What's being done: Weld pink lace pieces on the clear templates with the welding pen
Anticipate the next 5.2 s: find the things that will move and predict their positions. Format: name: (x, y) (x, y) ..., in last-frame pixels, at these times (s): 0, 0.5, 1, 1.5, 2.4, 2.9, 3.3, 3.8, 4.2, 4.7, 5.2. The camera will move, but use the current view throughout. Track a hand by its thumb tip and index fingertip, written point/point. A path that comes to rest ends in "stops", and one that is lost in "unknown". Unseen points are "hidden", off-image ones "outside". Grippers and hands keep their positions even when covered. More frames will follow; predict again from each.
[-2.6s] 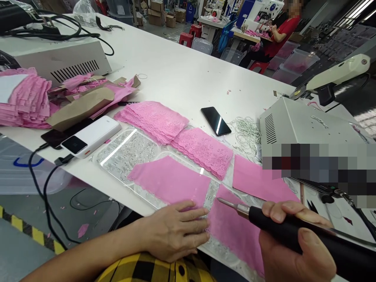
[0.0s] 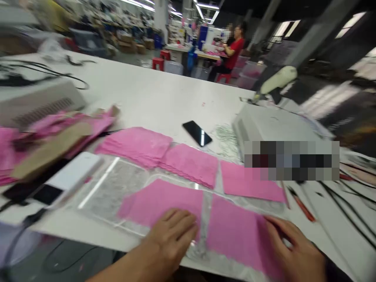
lined pink lace piece: (244, 233) (243, 235) (246, 237) (249, 239) (248, 239) (253, 243) (257, 250) (257, 256) (258, 253) stops
left hand: (192, 237)/(203, 231) (221, 197)/(222, 198) (229, 201)/(226, 207) (229, 200)/(228, 202) (224, 201)/(227, 200) (218, 214)/(224, 207) (216, 245)/(220, 240) (214, 247)/(218, 243) (218, 225)/(219, 220) (215, 217)/(218, 220) (213, 217)/(217, 219)
right hand: (268, 226)/(266, 220) (277, 218)/(270, 215) (285, 222)/(280, 230) (287, 230)/(274, 221) (288, 231)/(275, 216) (288, 232)/(281, 222) (238, 213)/(229, 211) (223, 210)/(218, 217) (223, 213)/(221, 218) stops

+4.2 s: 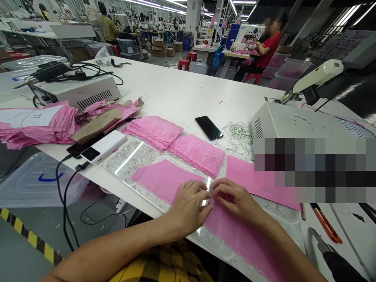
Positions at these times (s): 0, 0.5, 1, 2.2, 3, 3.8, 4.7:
left hand: (210, 206)/(211, 201) (209, 200)/(210, 202) (207, 199)/(210, 201) (205, 199)/(209, 202) (205, 199)/(209, 202) (205, 199)/(209, 202) (199, 192)/(201, 195)
right hand: (216, 196)/(214, 200) (216, 195)/(215, 199) (218, 195)/(214, 199) (217, 194)/(216, 198) (218, 195)/(216, 198) (219, 194)/(218, 198) (223, 185)/(221, 185)

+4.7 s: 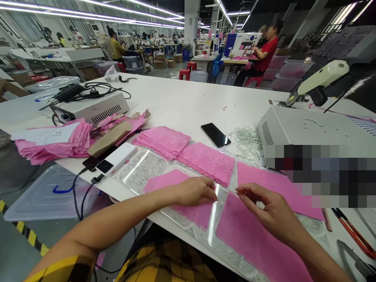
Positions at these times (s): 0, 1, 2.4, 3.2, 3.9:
left hand: (213, 203)/(215, 205) (209, 200)/(210, 205) (207, 197)/(209, 200) (206, 194)/(208, 199) (207, 193)/(209, 198)
right hand: (238, 195)/(235, 194) (209, 213)/(211, 218) (212, 204)/(211, 214) (215, 206)/(212, 214) (215, 207)/(212, 215)

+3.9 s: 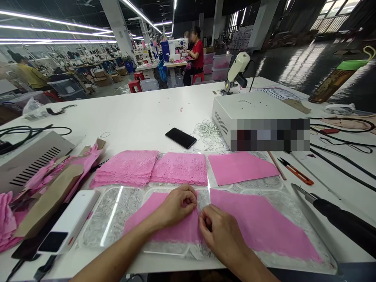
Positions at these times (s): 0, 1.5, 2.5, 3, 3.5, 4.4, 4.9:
lined pink lace piece: (261, 224) (221, 229) (179, 219) (174, 224) (166, 200) (178, 170) (181, 170)
lined pink lace piece: (164, 219) (164, 224) (167, 229) (169, 231) (162, 207) hidden hidden
left hand: (193, 205)/(196, 210) (196, 210)/(207, 206) (142, 218)/(148, 199) (132, 238)/(138, 227) (120, 194)/(124, 198) (157, 182)/(159, 182) (161, 178)/(160, 182)
right hand: (205, 216)/(205, 226) (195, 204)/(199, 201) (205, 236)/(205, 237) unknown

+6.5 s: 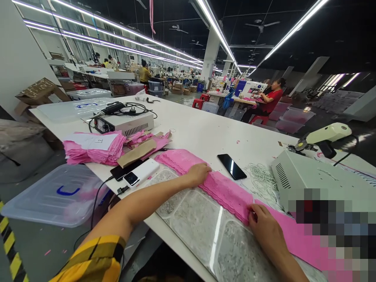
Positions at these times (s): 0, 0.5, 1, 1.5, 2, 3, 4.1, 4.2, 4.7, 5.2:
sheer pink fabric piece: (226, 193) (222, 189) (222, 188) (222, 193) (196, 224) (201, 225) stops
sheer pink fabric piece: hidden hidden hidden hidden (218, 193) (226, 193) (278, 217) (288, 223) (312, 240) (306, 269)
right hand: (251, 212)/(247, 210) (228, 195)/(228, 195) (240, 196)/(238, 198) (249, 218)/(244, 213) (222, 236)/(214, 234) (245, 192)/(245, 198) (296, 212)/(286, 208) (309, 218)/(297, 213) (373, 280)/(349, 266) outside

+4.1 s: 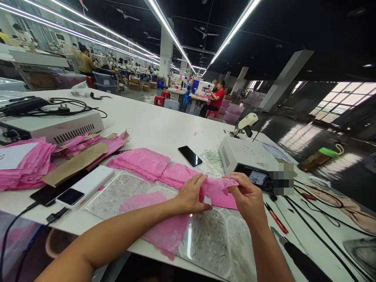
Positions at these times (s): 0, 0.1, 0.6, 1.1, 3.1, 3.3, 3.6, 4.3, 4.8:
sheer pink fabric piece: (159, 220) (159, 220) (159, 220) (159, 220) (159, 220) (159, 220) (159, 220) (165, 225) (164, 222)
sheer pink fabric piece: (217, 188) (223, 190) (238, 197) (237, 218) (242, 232) (240, 235) (240, 243) (237, 240) (237, 240)
left hand: (211, 210)/(209, 177) (215, 208)/(213, 178) (209, 184)/(214, 185) (211, 203)/(215, 190) unknown
right hand: (225, 181)/(221, 180) (231, 182)/(226, 181) (264, 207)/(256, 205) (261, 234)/(255, 235) (290, 264)/(281, 260) (289, 267)/(279, 257) (280, 271)/(272, 262) (216, 254)/(207, 237) (193, 226)/(187, 213)

